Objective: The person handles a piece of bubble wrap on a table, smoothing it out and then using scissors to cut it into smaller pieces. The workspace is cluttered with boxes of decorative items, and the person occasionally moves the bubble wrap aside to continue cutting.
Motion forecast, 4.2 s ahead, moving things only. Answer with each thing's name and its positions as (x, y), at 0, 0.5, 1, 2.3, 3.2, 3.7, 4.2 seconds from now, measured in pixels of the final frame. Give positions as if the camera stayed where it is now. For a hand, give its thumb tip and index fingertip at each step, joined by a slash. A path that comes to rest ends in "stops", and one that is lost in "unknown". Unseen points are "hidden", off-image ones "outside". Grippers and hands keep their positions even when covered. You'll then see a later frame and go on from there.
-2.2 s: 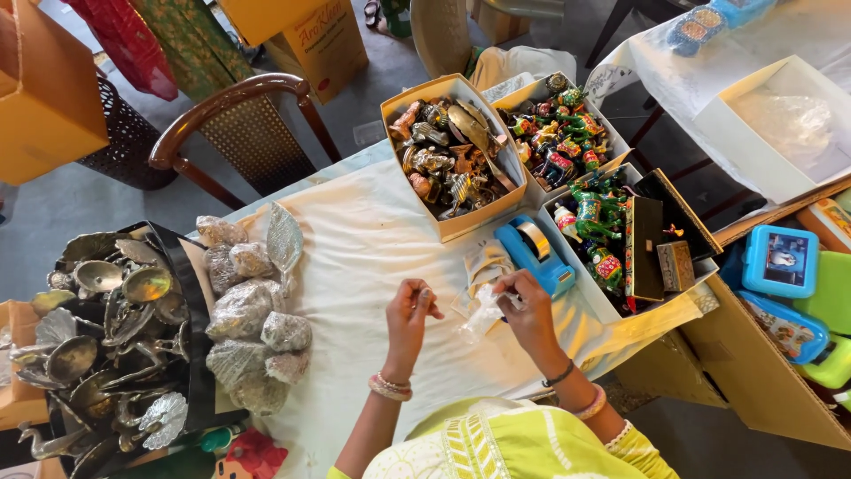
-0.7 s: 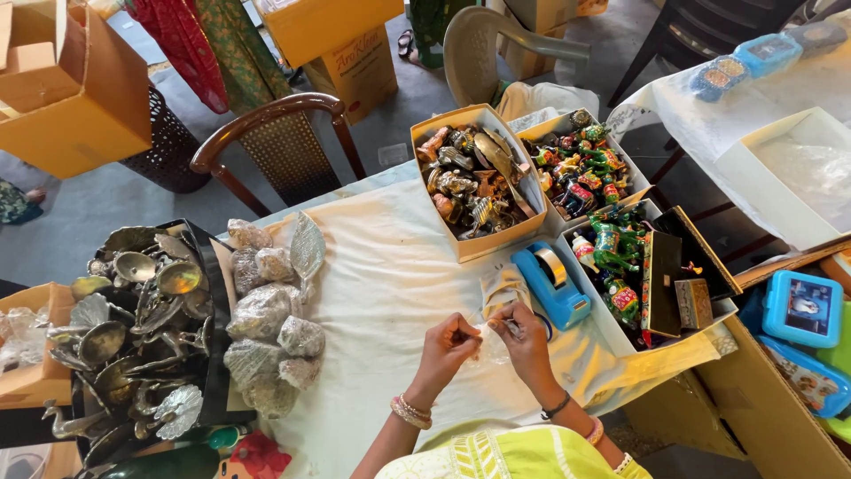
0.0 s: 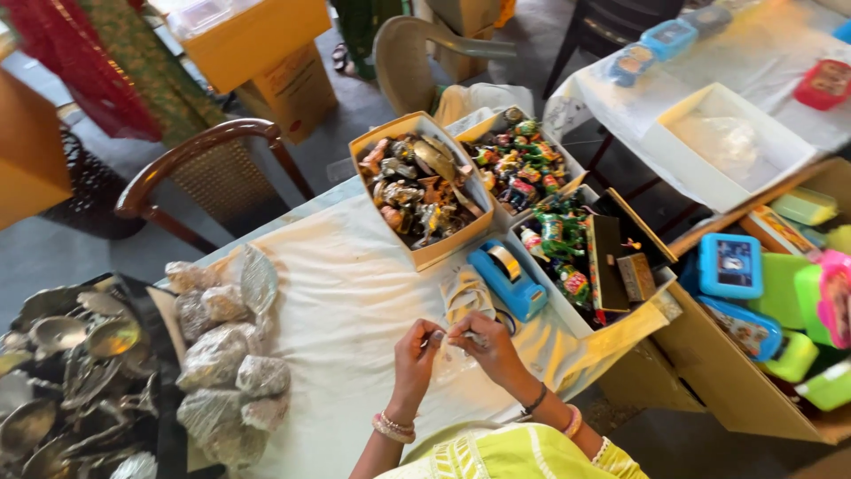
small clear plastic wrap piece: (452, 349) (460, 341) (469, 347) (458, 341) (416, 337) (431, 335) (443, 339)
left hand: (442, 334)/(440, 336) (452, 341)/(449, 339) (455, 347)/(453, 347) (439, 336)/(435, 330) (414, 339)/(404, 329) (416, 341)/(415, 327) (435, 353)/(432, 347)
right hand: (452, 339)/(459, 334) (467, 327)/(469, 324) (465, 332)/(467, 328) (470, 313)/(469, 310) (429, 338)/(431, 327) (447, 329)/(437, 316) (451, 316)/(452, 320)

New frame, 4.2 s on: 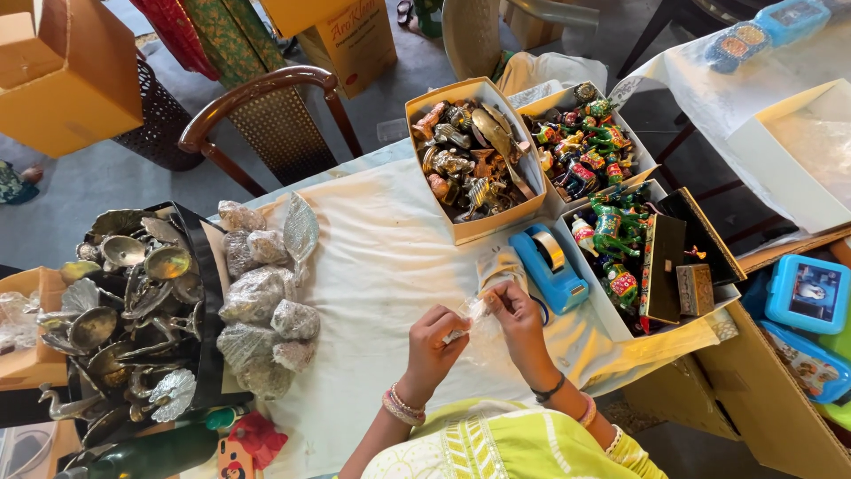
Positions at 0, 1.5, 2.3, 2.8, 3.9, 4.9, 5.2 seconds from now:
small clear plastic wrap piece: (476, 319) (480, 314) (485, 311) (479, 312) (504, 319) (504, 297) (490, 298)
left hand: (466, 333)/(464, 326) (460, 317)/(456, 310) (468, 329)/(461, 300) (460, 306)/(461, 307) (479, 318)/(465, 320) (486, 312)/(472, 313) (473, 302)/(467, 288)
right hand: (487, 298)/(487, 302) (488, 308)/(493, 299) (500, 304)/(502, 296) (483, 316)/(487, 301) (533, 275)/(518, 274) (538, 251)/(534, 256) (496, 281)/(492, 277)

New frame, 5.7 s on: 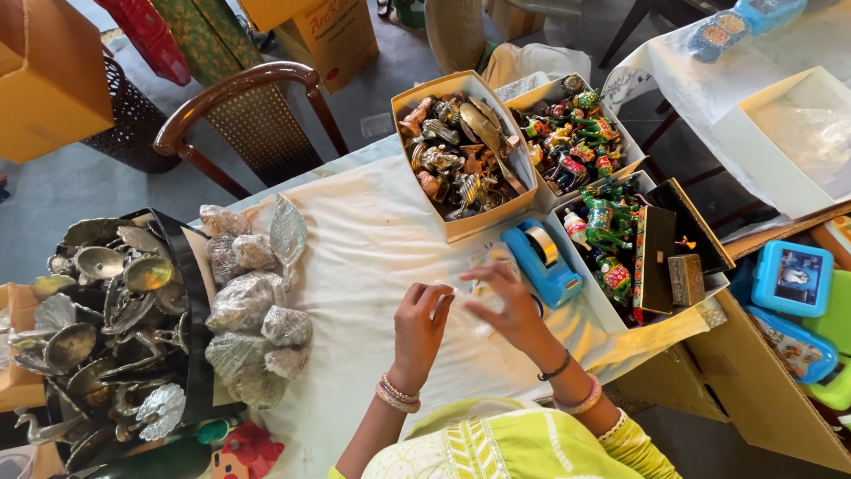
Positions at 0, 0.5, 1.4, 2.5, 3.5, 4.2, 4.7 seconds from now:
left hand: (448, 297)/(447, 290) (450, 304)/(451, 296) (444, 317)/(452, 316) (458, 306)/(451, 306) (444, 298)/(444, 301) (440, 300)/(436, 294) (442, 304)/(441, 289)
right hand: (473, 293)/(471, 275) (464, 303)/(470, 292) (476, 297)/(484, 290) (478, 303)/(474, 294) (467, 313)/(478, 303) (474, 294)/(479, 269) (481, 282)/(476, 277)

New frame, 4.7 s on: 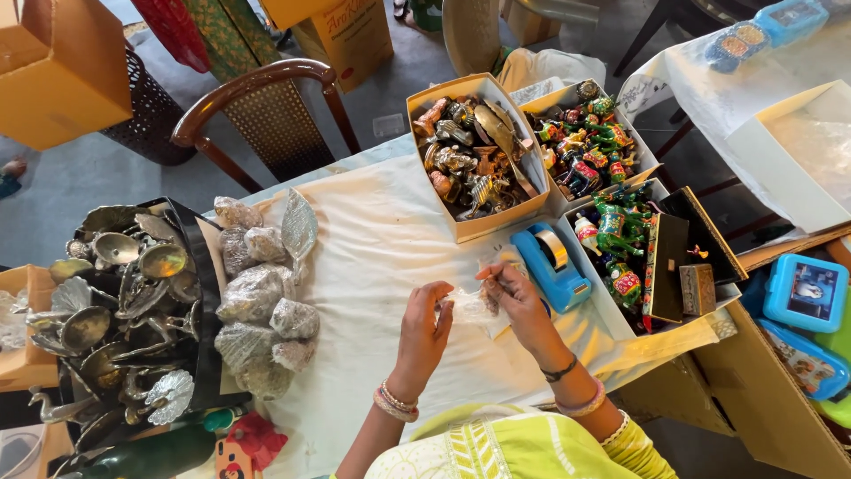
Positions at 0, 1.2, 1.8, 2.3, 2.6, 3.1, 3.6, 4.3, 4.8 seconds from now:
small clear plastic wrap piece: (469, 305) (458, 296) (451, 305) (426, 340) (379, 445) hidden hidden hidden hidden
left hand: (450, 304)/(449, 288) (410, 290)/(410, 288) (435, 311)/(431, 286) (431, 355)/(419, 323) (369, 453)/(369, 449) outside outside outside outside
right hand: (488, 284)/(483, 279) (509, 274)/(505, 267) (473, 288)/(466, 275) (433, 329)/(423, 313) (424, 331)/(419, 333) (442, 345)/(437, 344) stops

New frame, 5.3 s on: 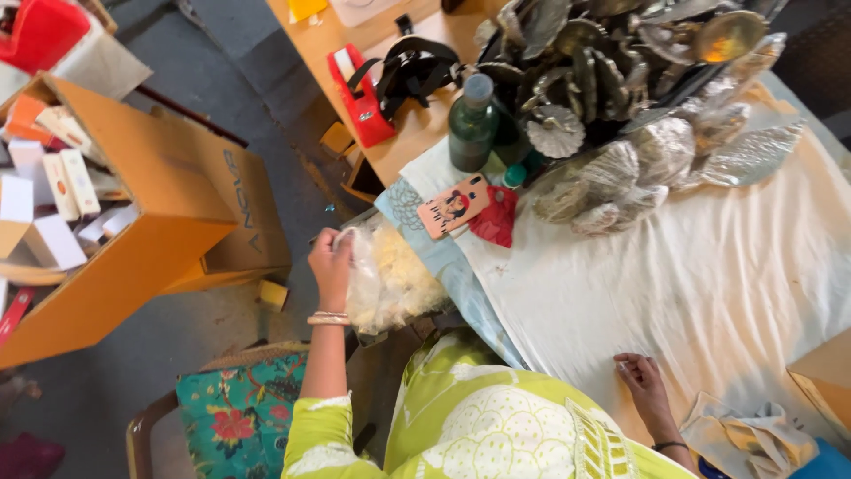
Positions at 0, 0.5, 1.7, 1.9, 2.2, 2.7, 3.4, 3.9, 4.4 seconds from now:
larger clear plastic wrap sheet: (360, 266) (614, 293) (715, 393) (713, 381) (711, 386) (706, 389) (760, 465) (732, 473) (724, 467)
left hand: (346, 231)/(346, 242) (628, 291)/(602, 290) (683, 369)/(685, 362) (692, 388)/(701, 369) (682, 357)/(690, 334) (669, 323)/(675, 299) (730, 439)/(733, 445) (742, 438)/(757, 437) (769, 445)/(777, 441)
right hand: (619, 365)/(615, 359) (595, 357)/(618, 328) (752, 451)/(752, 432) (727, 430)/(725, 418) (749, 452)/(742, 438) (752, 460)/(761, 470) outside (769, 468)/(773, 467) (768, 463)/(755, 448)

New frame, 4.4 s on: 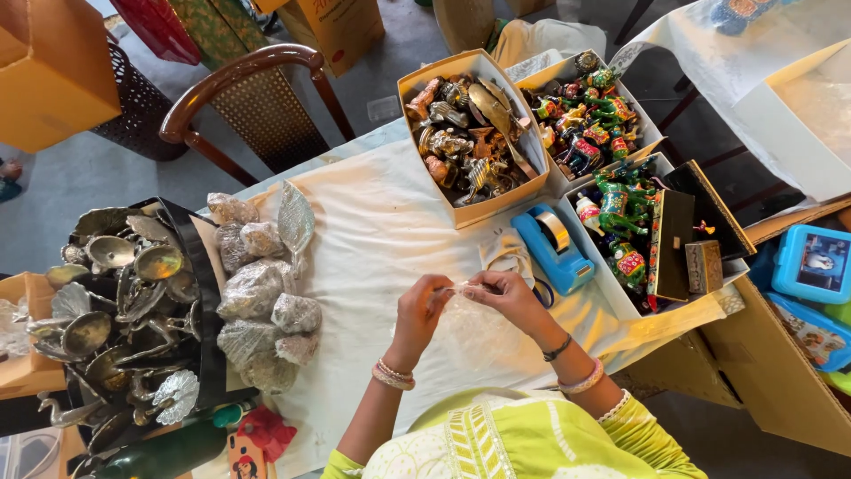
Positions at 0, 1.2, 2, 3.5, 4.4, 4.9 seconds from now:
left hand: (449, 292)/(445, 286) (457, 295)/(456, 288) (457, 302)/(453, 292) (473, 310)/(463, 304) (455, 313)/(452, 307) (459, 324)/(443, 298)
right hand: (469, 290)/(465, 290) (467, 300)/(474, 295) (473, 310)/(473, 306) (473, 297)/(474, 293) (459, 314)/(461, 303) (458, 297)/(459, 299)

